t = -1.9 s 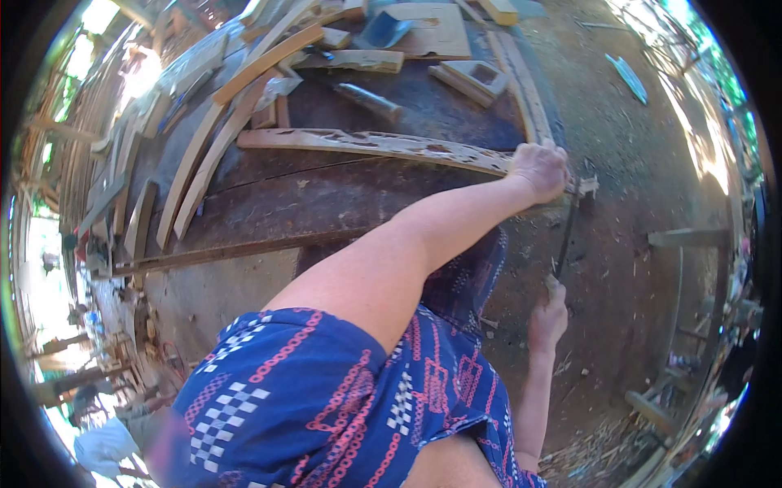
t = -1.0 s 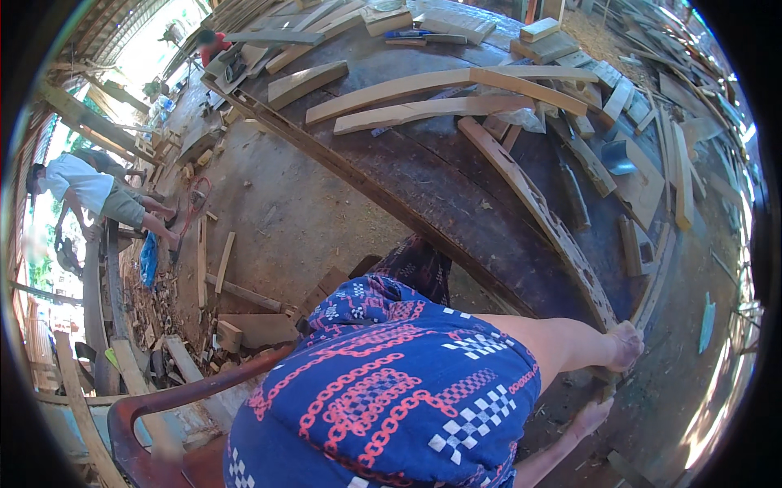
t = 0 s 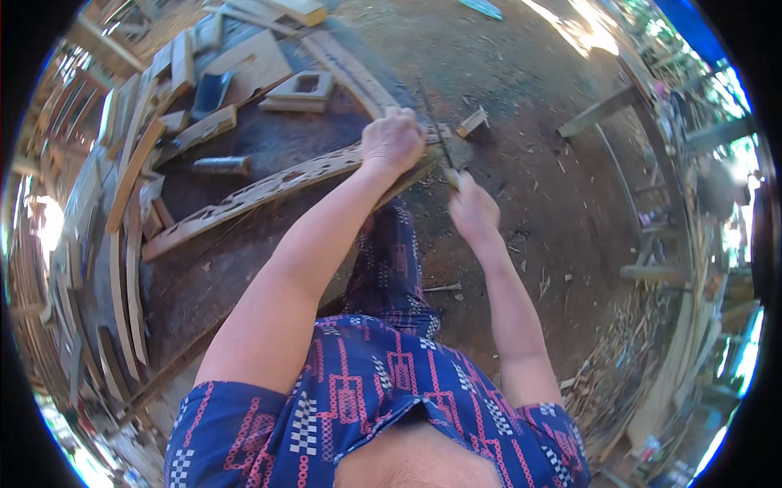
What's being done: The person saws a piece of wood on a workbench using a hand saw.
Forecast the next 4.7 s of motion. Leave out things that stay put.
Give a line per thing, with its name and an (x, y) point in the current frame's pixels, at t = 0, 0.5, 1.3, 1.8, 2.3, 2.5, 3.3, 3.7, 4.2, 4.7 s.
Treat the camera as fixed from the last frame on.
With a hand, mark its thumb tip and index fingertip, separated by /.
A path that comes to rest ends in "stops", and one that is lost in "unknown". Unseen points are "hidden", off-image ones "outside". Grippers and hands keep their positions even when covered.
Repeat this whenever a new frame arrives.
narrow hand saw with wrapped handle: (442, 145) (432, 133) (449, 187) (453, 189) (453, 185) (452, 185) (453, 195) (442, 149) stops
right hand: (451, 190)/(456, 185) (442, 173)/(445, 170) (456, 232)/(467, 234) (451, 225)/(465, 234) (458, 226)/(468, 230) (459, 228)/(470, 224) (460, 239)/(470, 242) (449, 187)/(457, 190) (451, 201)/(460, 205) (452, 196)/(461, 198)

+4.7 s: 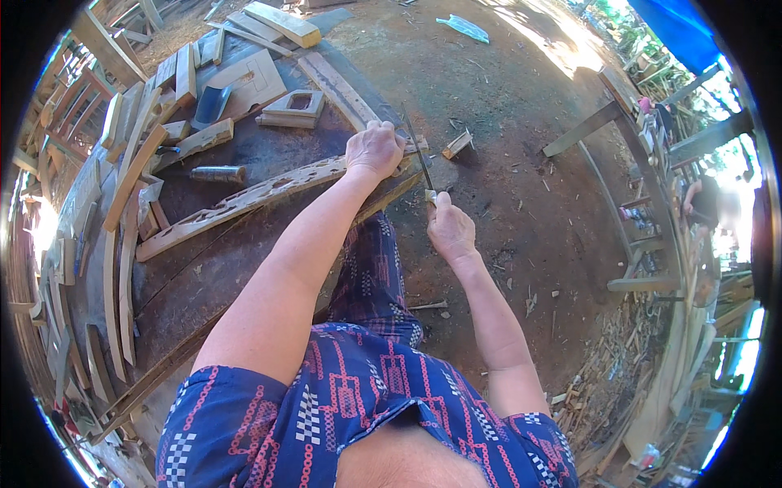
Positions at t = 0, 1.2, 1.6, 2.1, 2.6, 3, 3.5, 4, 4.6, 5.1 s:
narrow hand saw with wrapped handle: (423, 165) (419, 148) (432, 198) (427, 177) (421, 154) (416, 139) (422, 158) (430, 183) (426, 178) (441, 236)
right hand: (433, 205)/(441, 207) (429, 190)/(436, 189) (438, 231)/(446, 231) (434, 215)/(441, 215) (430, 198)/(437, 199) (425, 181)/(433, 181) (432, 203)/(439, 204) (433, 220)/(441, 221) (432, 218)/(439, 217) (448, 275)/(455, 276)

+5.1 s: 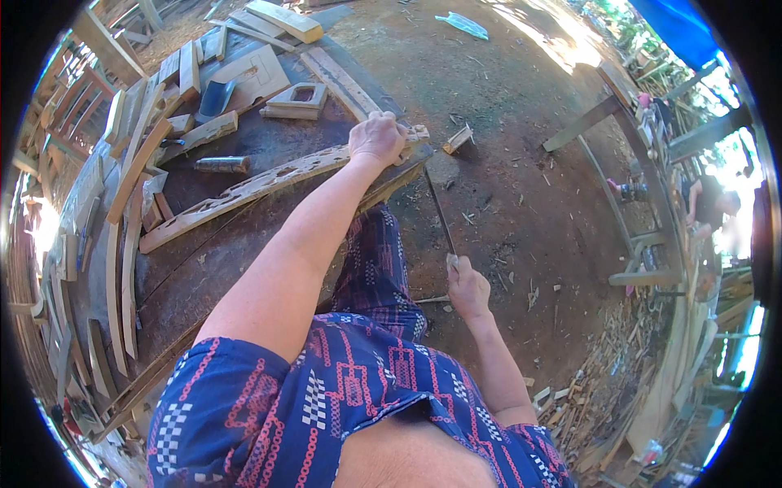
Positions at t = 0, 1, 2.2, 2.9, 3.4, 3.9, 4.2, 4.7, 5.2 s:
narrow hand saw with wrapped handle: (445, 228) (457, 265) (463, 238) (429, 160) (418, 147) (417, 147) (422, 154) (421, 142) (422, 141)
left hand: (399, 126)/(389, 127) (333, 167)/(312, 156) (313, 181)/(303, 165) (393, 128)/(377, 129) (395, 127)/(382, 132) (396, 128)/(383, 136) (397, 130)/(385, 137) stops
right hand: (452, 266)/(459, 267) (457, 303)/(458, 304) (458, 276)/(459, 284) (435, 185)/(445, 191) (427, 181)/(437, 185) (428, 181)/(437, 185) (433, 189)/(442, 193) (429, 175)/(438, 179) (429, 174)/(438, 177)

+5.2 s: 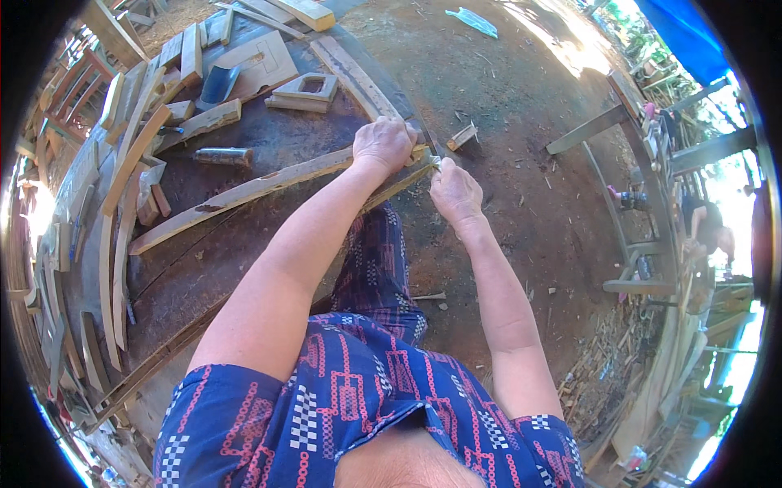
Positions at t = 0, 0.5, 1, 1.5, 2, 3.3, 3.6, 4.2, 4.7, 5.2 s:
narrow hand saw with wrapped handle: (429, 139) (430, 141) (434, 155) (440, 176) (441, 186) (430, 141) (437, 176) (441, 185) (435, 167) (424, 134)
right hand: (435, 173)/(444, 176) (439, 179)/(446, 181) (441, 190)/(449, 192) (446, 207)/(455, 210) (447, 223)/(456, 224) (438, 177)/(444, 177) (445, 214)/(450, 212) (447, 221)/(454, 221) (441, 206)/(448, 206) (434, 173)/(439, 172)

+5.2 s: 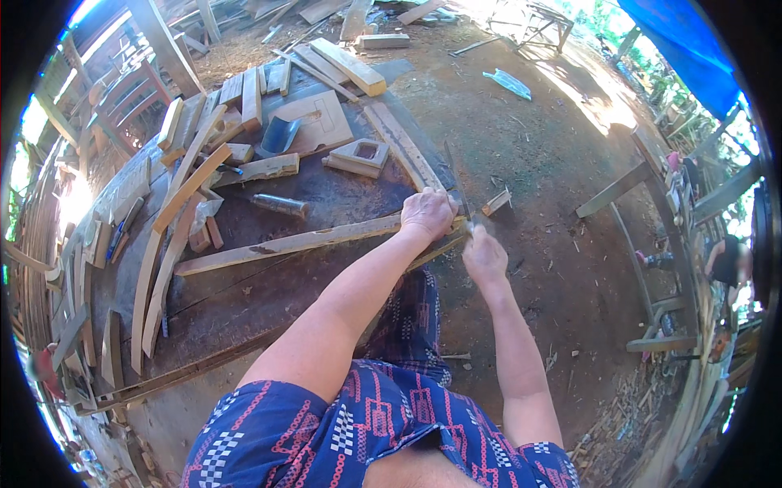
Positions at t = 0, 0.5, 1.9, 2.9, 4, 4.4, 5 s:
narrow hand saw with wrapped handle: (466, 205) (474, 177) (473, 224) (466, 213) (477, 218) (489, 255) (488, 254)
left hand: (451, 200)/(440, 204) (451, 201)/(440, 205) (444, 211)/(442, 210) (450, 197)/(438, 202) (458, 205)/(454, 207) stops
right hand: (472, 241)/(477, 241) (476, 206)/(477, 213) (472, 247)/(474, 239) (469, 246)/(476, 250) (485, 240)/(486, 233) (491, 280)/(492, 272) (491, 280)/(493, 274)

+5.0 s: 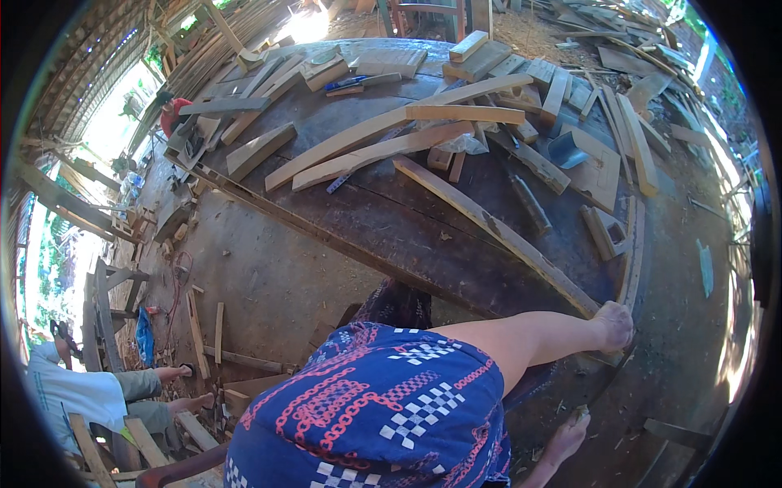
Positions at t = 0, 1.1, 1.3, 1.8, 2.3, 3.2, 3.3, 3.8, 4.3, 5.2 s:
narrow hand saw with wrapped handle: (599, 390) (605, 379) (618, 367) (602, 386) (605, 380) (628, 352) (629, 351) (620, 356) (605, 366) (623, 343)
long curved wood piece with a pitted face: (514, 242) (518, 238) (518, 240) (517, 239) (520, 239) (519, 239) (521, 244) (521, 246) (528, 259) (532, 258)
right hand: (581, 409)/(585, 407) (587, 398)/(593, 394) (600, 388)/(605, 384) (585, 407)/(590, 405) (589, 399)/(594, 396) (613, 372)/(616, 369) (614, 365)/(618, 361) (606, 377)/(611, 369) (581, 391)/(582, 396) (602, 368)/(603, 370)

